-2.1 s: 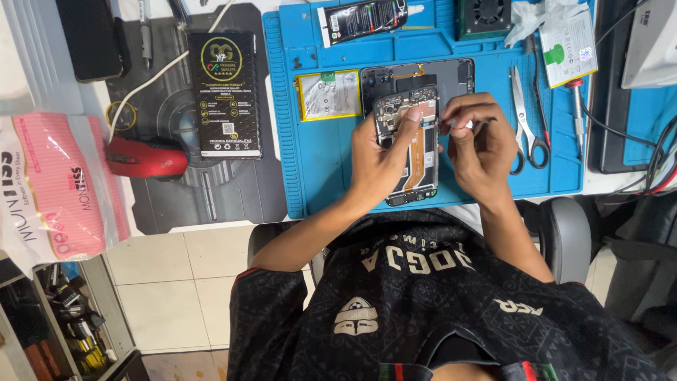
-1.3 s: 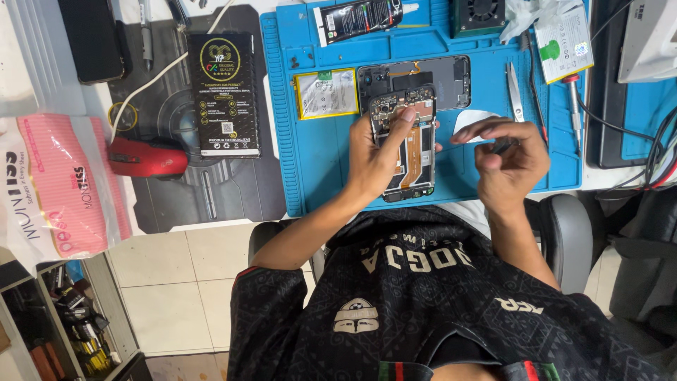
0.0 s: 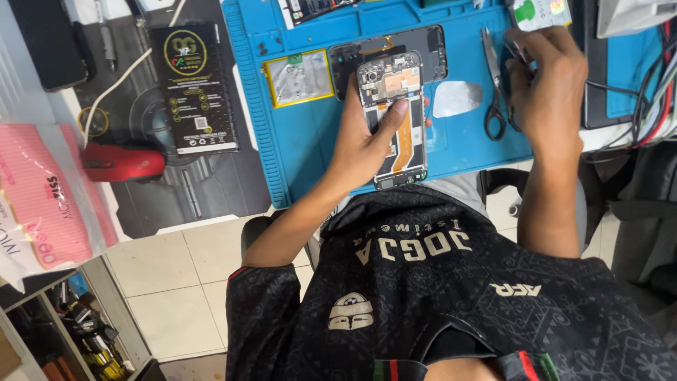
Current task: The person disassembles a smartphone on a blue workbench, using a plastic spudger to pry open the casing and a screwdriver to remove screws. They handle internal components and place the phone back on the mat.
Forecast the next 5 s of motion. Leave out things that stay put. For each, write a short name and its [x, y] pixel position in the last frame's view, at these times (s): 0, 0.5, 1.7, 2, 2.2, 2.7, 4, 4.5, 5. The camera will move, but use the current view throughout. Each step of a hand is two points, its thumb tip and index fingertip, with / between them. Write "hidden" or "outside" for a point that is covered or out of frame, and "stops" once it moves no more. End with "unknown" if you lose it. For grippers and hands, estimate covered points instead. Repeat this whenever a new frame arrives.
opened smartphone with exposed circuit board: [394, 120] [390, 128] [365, 163] [365, 149] [368, 136] [361, 140] [370, 127] [368, 121] [376, 109]
small thin pry pick: [515, 53] hidden [369, 62] hidden hidden hidden hidden hidden hidden
left hand: [404, 103]/[394, 70] [387, 102]/[391, 82] [350, 132]/[359, 113] [350, 118]/[357, 96] [352, 106]/[358, 79] [341, 110]/[346, 87] [368, 101]/[366, 72] [363, 94]/[361, 68] [375, 82]/[388, 59]
right hand: [517, 65]/[512, 37] [534, 65]/[542, 37] [367, 73]/[362, 50] [383, 326]/[361, 339] outside [524, 185]/[524, 181] outside outside outside

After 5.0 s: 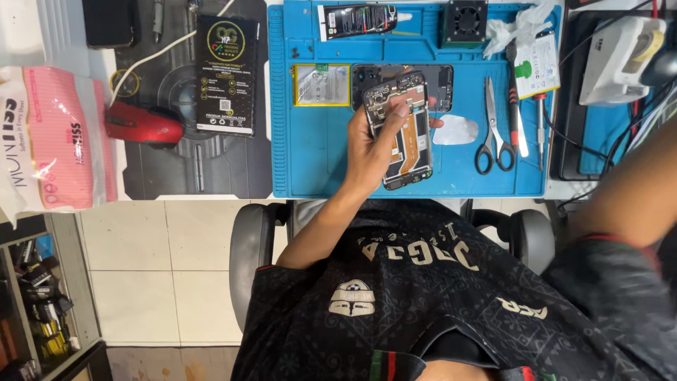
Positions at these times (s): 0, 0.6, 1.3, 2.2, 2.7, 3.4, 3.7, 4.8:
opened smartphone with exposed circuit board: [400, 130] [434, 114] [430, 115] [426, 121] [429, 121] [431, 124] [433, 122] [426, 120]
small thin pry pick: hidden [477, 94] [476, 88] [464, 96] [464, 102] [467, 100] [465, 98] [461, 89]
left hand: [405, 106]/[420, 88] [445, 95]/[454, 80] [441, 96]/[447, 82] [433, 109]/[439, 89] [441, 117]/[440, 93] [441, 118]/[440, 94] [445, 117]/[442, 94] [431, 110]/[433, 87]
right hand: [645, 22]/[655, 17] [478, 97]/[498, 98] [470, 90]/[487, 103] [457, 94]/[474, 106] [454, 102]/[471, 114] [459, 98]/[476, 111] [455, 98]/[475, 113] [458, 90]/[473, 88]

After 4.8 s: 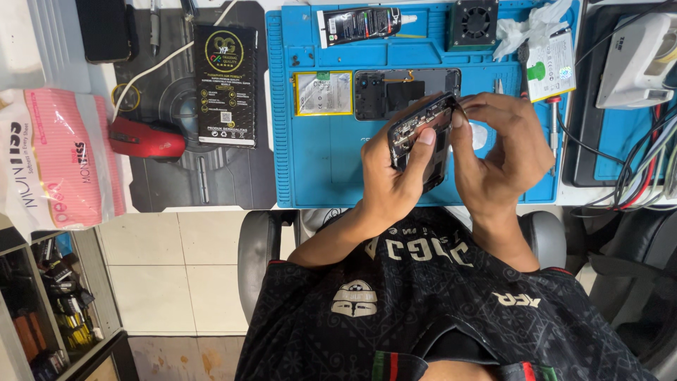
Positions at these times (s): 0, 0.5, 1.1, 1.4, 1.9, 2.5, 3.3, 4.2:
opened smartphone with exposed circuit board: [423, 140] [420, 148] [427, 151] [430, 153] [436, 154] [442, 156] [449, 145] [448, 145]
small thin pry pick: [459, 109] [501, 112] [511, 125] [498, 133] [466, 142] [434, 157] [430, 151] [426, 153]
left hand: [428, 130]/[431, 105] [371, 108]/[432, 85] [414, 125]/[422, 73] [430, 135]/[420, 77] [441, 149]/[415, 82] [450, 163]/[434, 81] [453, 167]/[444, 103] [445, 168]/[446, 111]
right hand: [456, 109]/[471, 110] [497, 116]/[517, 112] [514, 133]/[528, 114] [494, 126]/[512, 124] [464, 136]/[483, 136] [432, 160]/[450, 147] [426, 157]/[444, 147] [418, 158]/[438, 151]

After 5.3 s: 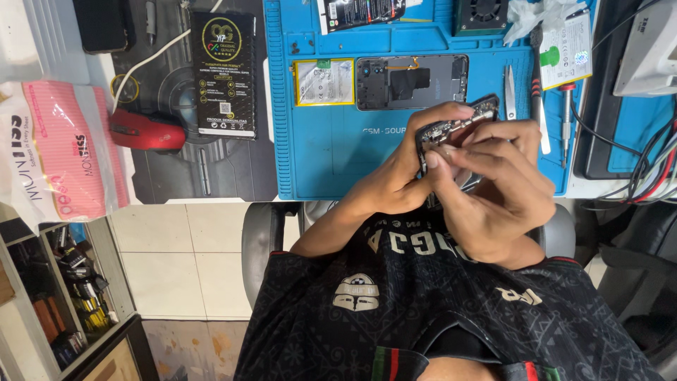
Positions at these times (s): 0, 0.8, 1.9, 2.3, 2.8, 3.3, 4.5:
opened smartphone with exposed circuit board: [455, 141] [453, 137] [444, 127] [438, 122] [436, 122] [439, 156] [451, 173]
small thin pry pick: [436, 151] [435, 152] [430, 159] [431, 162] [440, 180] [572, 114] [483, 166]
left hand: [452, 163]/[453, 111] [457, 165]/[454, 110] [457, 156]/[454, 105] [462, 154]/[446, 105] [456, 150]/[431, 100] [448, 167]/[436, 89] [456, 184]/[445, 109]
right hand: [426, 153]/[448, 146] [428, 154]/[450, 154] [418, 158]/[441, 164] [416, 160]/[442, 167] [427, 173]/[451, 173] [541, 134]/[582, 108] [483, 187]/[507, 181]

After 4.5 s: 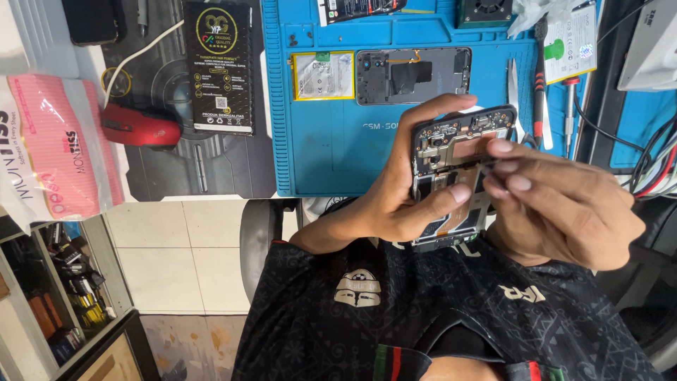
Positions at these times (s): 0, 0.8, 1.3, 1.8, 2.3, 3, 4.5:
small thin pry pick: [490, 166] [531, 150] [522, 158] [508, 154] [506, 155] [515, 153] [518, 158]
left hand: [461, 184]/[452, 106] [461, 189]/[448, 104] [457, 186]/[442, 109] [465, 191]/[442, 115] [467, 187]/[444, 124] [459, 183]/[440, 109] [458, 188]/[446, 102]
right hand: [489, 188]/[516, 182] [535, 150]/[551, 155] [528, 151]/[545, 163] [502, 152]/[527, 165] [490, 156]/[510, 163] [509, 151]/[526, 159] [512, 160]/[532, 163]

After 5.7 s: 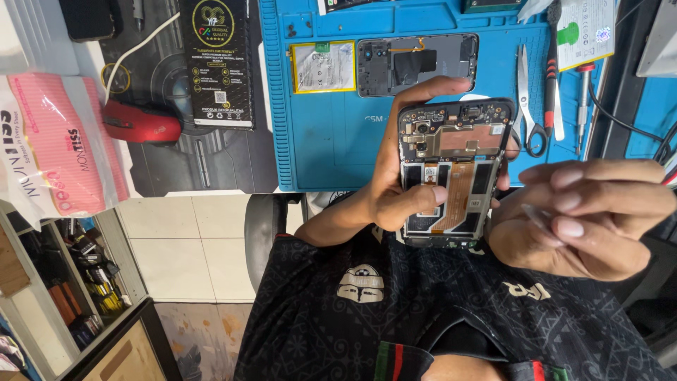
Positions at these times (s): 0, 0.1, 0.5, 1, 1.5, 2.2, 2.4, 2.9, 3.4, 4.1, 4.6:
opened smartphone with exposed circuit board: [453, 169] [453, 166] [450, 159] [448, 152] [448, 153] [446, 144] [448, 158] [444, 172] [445, 173] [450, 170] [451, 168]
small thin pry pick: [540, 220] [538, 229] [445, 185] [426, 175] [422, 177] [419, 179] [484, 194] [602, 132] [517, 111] [496, 115] [505, 105]
left hand: [447, 188]/[458, 82] [445, 186]/[455, 84] [392, 177]/[448, 97] [369, 200]/[446, 106] [379, 201]/[450, 114] [397, 199]/[433, 103] [361, 183]/[443, 104] [343, 179]/[442, 105] [351, 194]/[442, 115] [384, 194]/[455, 110] [383, 179]/[457, 102]
right hand: [513, 219]/[548, 212] [553, 245]/[595, 230] [446, 192]/[474, 176] [430, 180]/[450, 166] [425, 179]/[445, 165] [410, 191]/[427, 181] [480, 193]/[513, 174] [585, 131]/[611, 106] [521, 118]/[546, 108] [487, 104]/[493, 95] [523, 95]/[523, 87]

